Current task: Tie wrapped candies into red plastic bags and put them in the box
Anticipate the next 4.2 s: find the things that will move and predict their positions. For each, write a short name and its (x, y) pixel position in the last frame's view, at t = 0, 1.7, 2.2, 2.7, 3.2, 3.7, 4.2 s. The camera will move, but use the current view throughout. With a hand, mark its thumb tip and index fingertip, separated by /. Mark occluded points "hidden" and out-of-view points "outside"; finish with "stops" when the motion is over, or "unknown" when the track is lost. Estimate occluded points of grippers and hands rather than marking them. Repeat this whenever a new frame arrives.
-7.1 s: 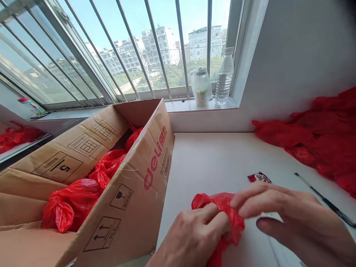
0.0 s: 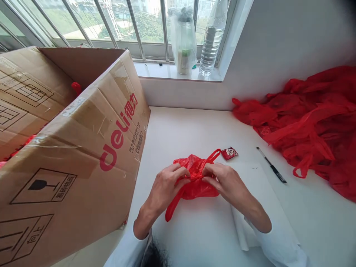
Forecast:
red plastic bag of candies: (195, 178) (183, 197) (186, 199) (189, 188) (188, 195) (184, 196) (186, 197)
left hand: (189, 176)/(187, 181) (150, 202)/(144, 189) (112, 232)/(137, 218) (172, 207)/(180, 194) (166, 216)/(163, 192) (158, 217)/(156, 196) (159, 220)/(160, 201)
right hand: (207, 177)/(208, 181) outside/(239, 245) (223, 199)/(207, 179) (201, 219)/(181, 206) (224, 208)/(197, 188) (219, 195)/(186, 183) (245, 213)/(204, 208)

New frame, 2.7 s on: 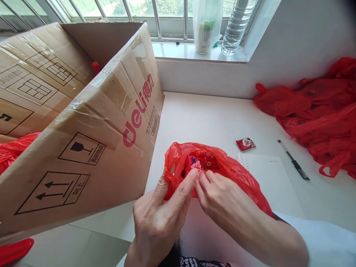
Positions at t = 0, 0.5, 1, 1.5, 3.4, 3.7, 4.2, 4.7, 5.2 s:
red plastic bag of candies: (203, 169) (201, 176) (197, 176) (200, 177) hidden (205, 182) (205, 180) (212, 171) (217, 172)
dark red wrapped candy: hidden hidden (189, 179) (189, 179) (253, 140) (230, 137) (225, 134) stops
left hand: (186, 183)/(197, 171) (180, 190)/(179, 169) (174, 190)/(173, 171) (175, 193)/(178, 176) unknown
right hand: (212, 198)/(193, 185) (234, 193)/(209, 172) (231, 180)/(198, 166) (259, 199)/(216, 190) (246, 150)/(243, 141) (239, 137)/(236, 132) (221, 180)/(201, 159) (221, 151)/(214, 156) (245, 188)/(221, 172)

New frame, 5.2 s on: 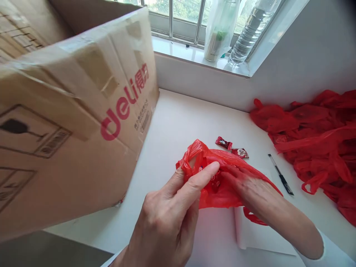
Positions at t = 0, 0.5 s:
red plastic bag of candies: (217, 178) (229, 179)
left hand: (192, 192)/(218, 167) (190, 187)/(210, 166)
right hand: (241, 197)/(218, 178) (261, 145)/(252, 139)

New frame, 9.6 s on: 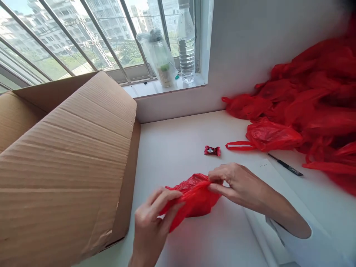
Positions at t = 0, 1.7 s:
red plastic bag of candies: (192, 197) (175, 233)
left hand: (177, 196)/(182, 198) (120, 253)/(124, 235)

